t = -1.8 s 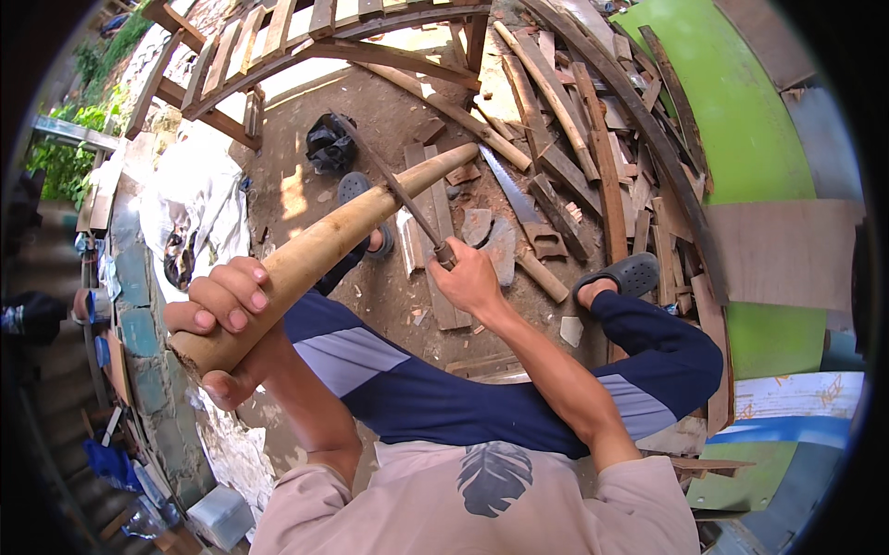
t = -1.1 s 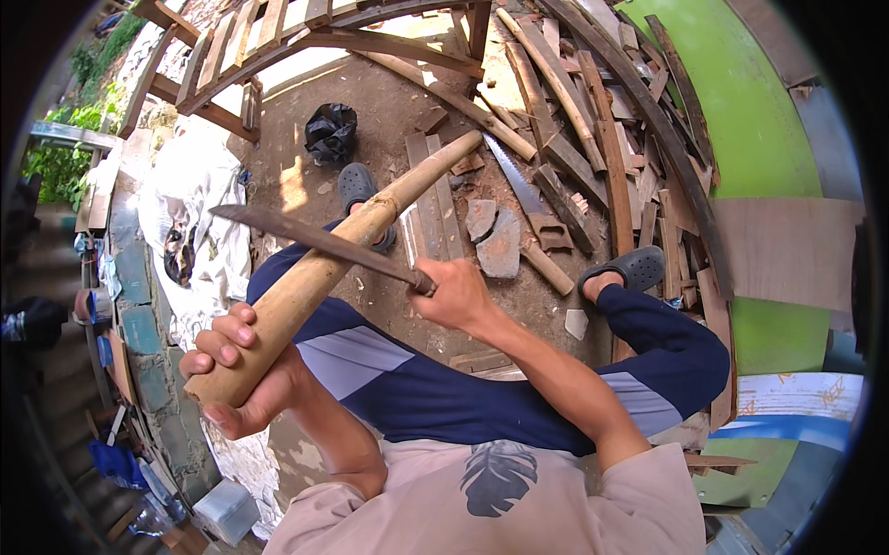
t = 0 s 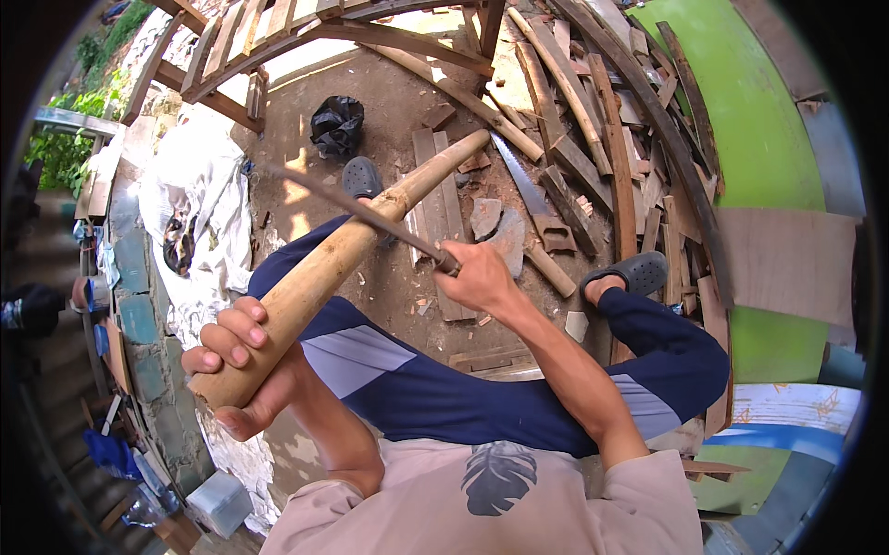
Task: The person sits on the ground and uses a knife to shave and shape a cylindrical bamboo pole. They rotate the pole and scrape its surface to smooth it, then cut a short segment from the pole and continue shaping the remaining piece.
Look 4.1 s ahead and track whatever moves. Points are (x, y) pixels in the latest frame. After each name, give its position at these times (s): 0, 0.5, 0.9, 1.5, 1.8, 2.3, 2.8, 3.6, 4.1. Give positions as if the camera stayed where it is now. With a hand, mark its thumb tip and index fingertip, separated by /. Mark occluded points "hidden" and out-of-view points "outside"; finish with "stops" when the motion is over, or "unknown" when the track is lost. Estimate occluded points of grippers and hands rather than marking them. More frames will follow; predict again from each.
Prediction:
long dark-bladed knife: (372, 218) (468, 166) (339, 229) (397, 190) (413, 179) (457, 170) (343, 205) (454, 198) (381, 211)
left hand: (223, 433)/(209, 364) (263, 457)/(183, 318) (230, 429)/(216, 360) (220, 422)/(205, 355) (223, 422)/(209, 353) (223, 436)/(208, 347) (231, 420)/(221, 340) (239, 437)/(230, 363) (248, 445)/(234, 373)
right hand: (445, 267)/(453, 265) (495, 229)/(503, 233) (430, 279)/(441, 273) (452, 249)/(462, 255) (461, 244)/(467, 249) (486, 231)/(494, 232) (424, 278)/(435, 276) (476, 246)/(484, 250) (454, 264)/(460, 265)

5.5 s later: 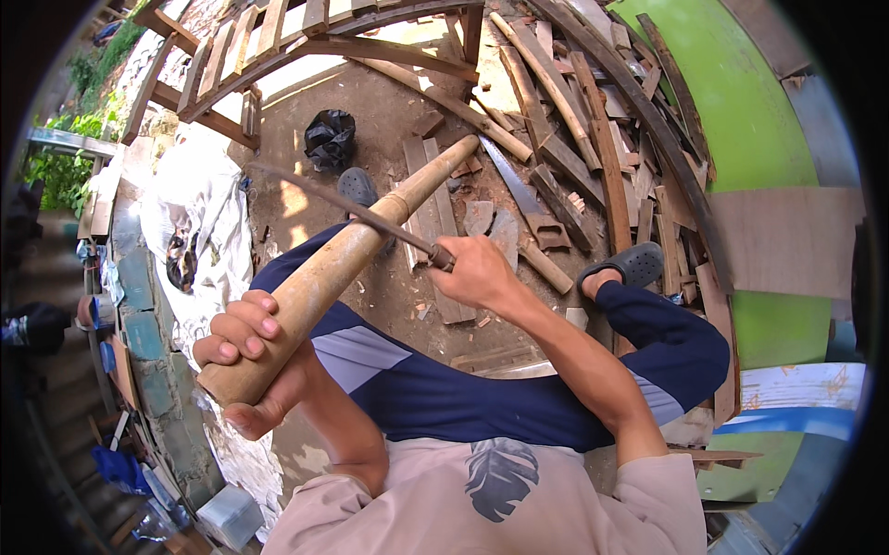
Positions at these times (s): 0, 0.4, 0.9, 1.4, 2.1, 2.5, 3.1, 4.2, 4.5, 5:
tan bamboo pole: (336, 262) (334, 260) (339, 254) (337, 256) (333, 251) (335, 260) (336, 265) (343, 260) (336, 251) (333, 237)
long dark-bladed knife: (361, 212) (353, 228) (473, 170) (351, 222) (441, 179) (415, 184) (350, 245) (444, 188) (433, 181) (409, 160)
left hand: (233, 432)/(229, 354) (218, 412)/(217, 341) (220, 419)/(215, 330) (261, 434)/(238, 366) (213, 418)/(210, 349) (221, 418)/(218, 346) (237, 430)/(230, 366) (204, 416)/(207, 345) (196, 401)/(203, 337) (222, 401)/(200, 316)
right hand: (432, 269)/(444, 269) (438, 265)/(452, 267) (502, 220)/(510, 223) (435, 268)/(445, 267) (486, 236)/(496, 237) (463, 245)/(472, 246) (448, 272)/(458, 268) (475, 245)/(485, 249) (474, 245)/(484, 247) (455, 241)/(467, 242)

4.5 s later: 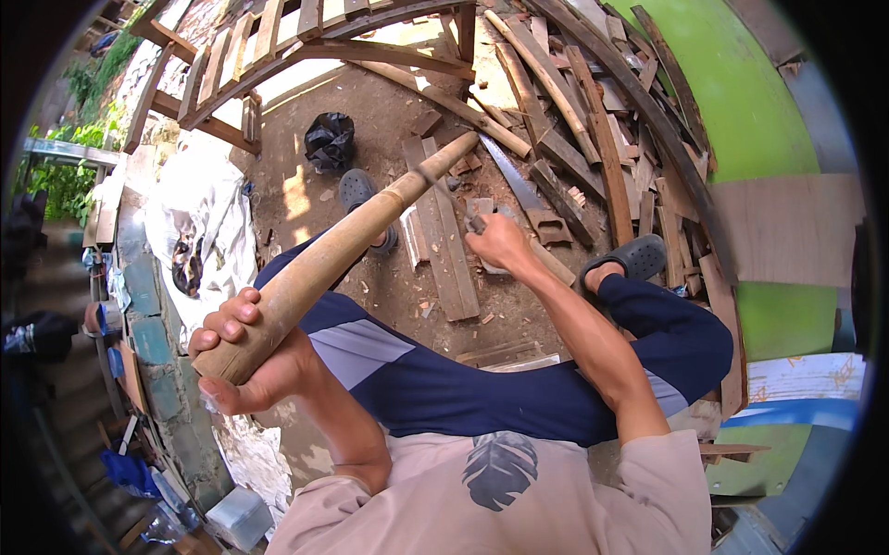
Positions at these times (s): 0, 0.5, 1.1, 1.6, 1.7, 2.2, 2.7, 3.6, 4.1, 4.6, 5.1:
tan bamboo pole: (332, 250) (325, 236) (335, 250) (341, 254) (344, 256) (346, 259) (348, 258) (335, 261) (325, 256) stops
long dark-bladed knife: (429, 180) (404, 160) (358, 209) (335, 242) (385, 214) (475, 172) (441, 179) (434, 180) (407, 194) (334, 234) (331, 248)
left hand: (199, 397)/(205, 336) (223, 395)/(201, 314) (221, 409)/(212, 346) (233, 425)/(225, 367) (240, 433)/(230, 373) (251, 432)/(239, 374) (259, 441)/(243, 384) (251, 438)/(238, 379) (212, 410)/(209, 352) (204, 394)/(203, 342) (207, 400)/(203, 348)
right hand: (472, 242)/(482, 244) (451, 238)/(463, 238) (436, 259)/(448, 259) (437, 267)/(448, 267) (450, 255)/(460, 257) (504, 223)/(515, 226) (484, 236)/(493, 236) (463, 235)/(476, 237) (462, 248)/(474, 251) (422, 270)/(436, 266) (427, 271)/(442, 270)

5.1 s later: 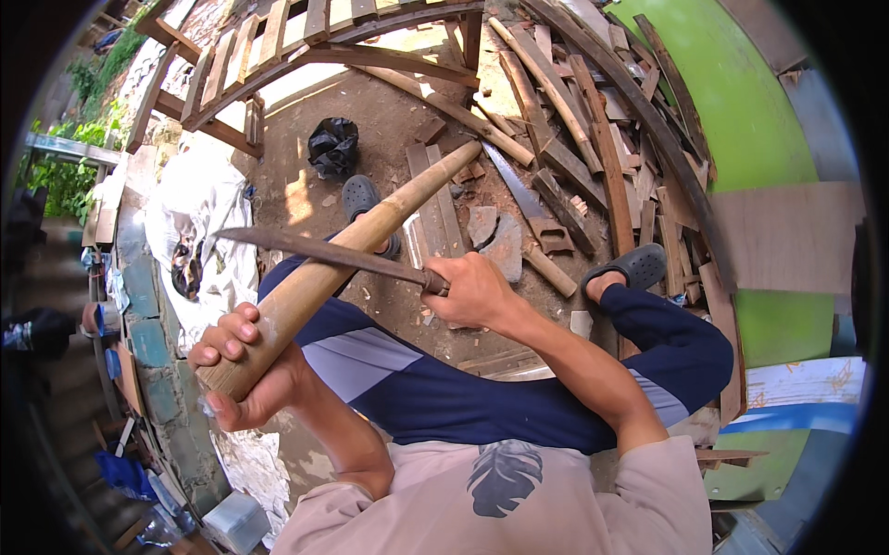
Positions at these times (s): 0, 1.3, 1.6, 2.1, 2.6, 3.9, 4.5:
tan bamboo pole: (333, 262) (372, 243) (359, 248) (345, 257) (339, 254) (334, 245) (327, 264)
long dark-bladed knife: (338, 254) (365, 212) (447, 183) (374, 215) (374, 218) (365, 219) (345, 244)
left hand: (211, 407)/(207, 354) (246, 432)/(227, 357) (223, 428)/(219, 360) (216, 421)/(210, 367) (202, 407)/(198, 359) (182, 379)/(193, 350) (211, 430)/(201, 357)
right hand: (434, 279)/(449, 278) (446, 274)/(462, 272) (472, 251)/(482, 253) (442, 271)/(455, 271) (445, 276)/(456, 274) (428, 278)/(437, 277) (430, 284)/(443, 281)

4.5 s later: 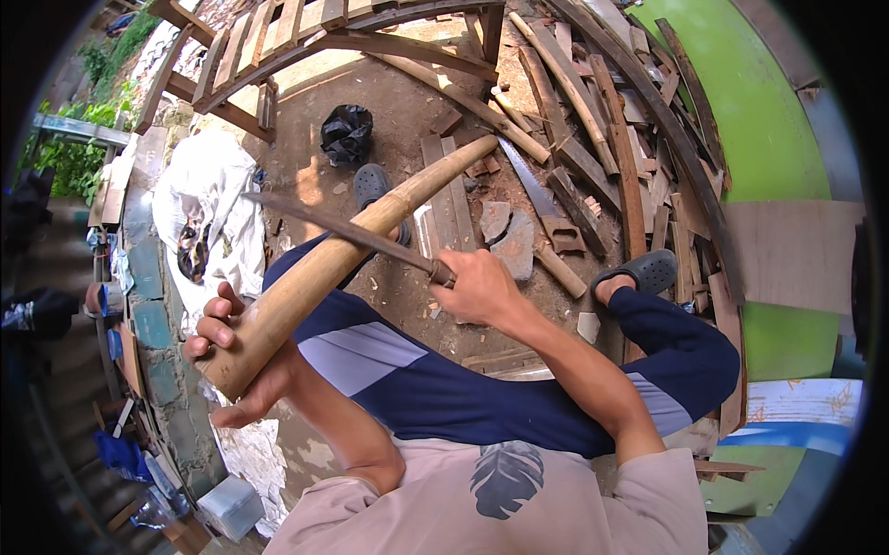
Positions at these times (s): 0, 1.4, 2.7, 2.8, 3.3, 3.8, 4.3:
tan bamboo pole: (338, 254) (345, 244) (339, 239) (343, 243) (338, 237) (338, 230) (348, 228)
long dark-bladed knife: (356, 233) (451, 186) (396, 203) (411, 192) (416, 190) (334, 247) (455, 170)
left hand: (210, 421)/(203, 346) (191, 377)/(200, 339) (173, 357)/(200, 328) (176, 361)/(203, 333) (170, 364)/(197, 335) (165, 348)/(193, 320) (168, 351)/(197, 321)
right hand: (441, 279)/(454, 275) (462, 244)/(474, 247) (439, 265)/(452, 264) (450, 255)/(462, 257) (462, 253)/(472, 256) (417, 272)/(425, 261) (469, 226)/(479, 231)

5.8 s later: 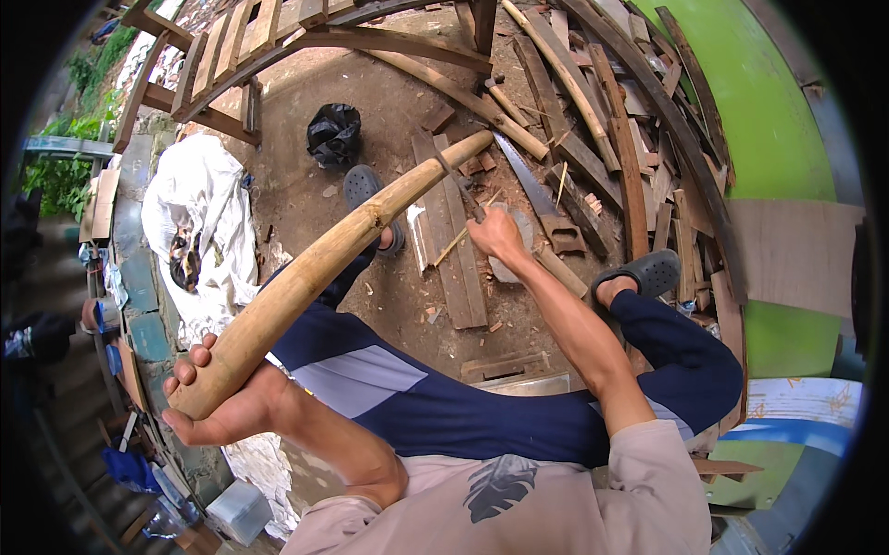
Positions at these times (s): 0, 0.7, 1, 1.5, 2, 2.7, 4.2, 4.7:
tan bamboo pole: (321, 259) (311, 257) (308, 252) (314, 251) (306, 267) (300, 283) (328, 283) (325, 274)
long dark-bladed knife: (453, 173) (368, 220) (338, 239) (447, 171) (510, 180) (378, 203) (363, 229) (411, 185)
left hand: (161, 420)/(173, 384) (137, 404)/(164, 367) (138, 386)/(165, 354) (144, 391)/(173, 358) (153, 406)/(172, 373) (149, 414)/(178, 368) (194, 447)/(192, 392) (175, 435)/(177, 380)
right hand: (462, 230)/(468, 236) (418, 264)/(428, 259) (406, 278)/(419, 274) (458, 236)/(466, 241) (512, 224)/(516, 227) (426, 269)/(438, 267) (440, 281)/(453, 288) (464, 249)/(476, 253)

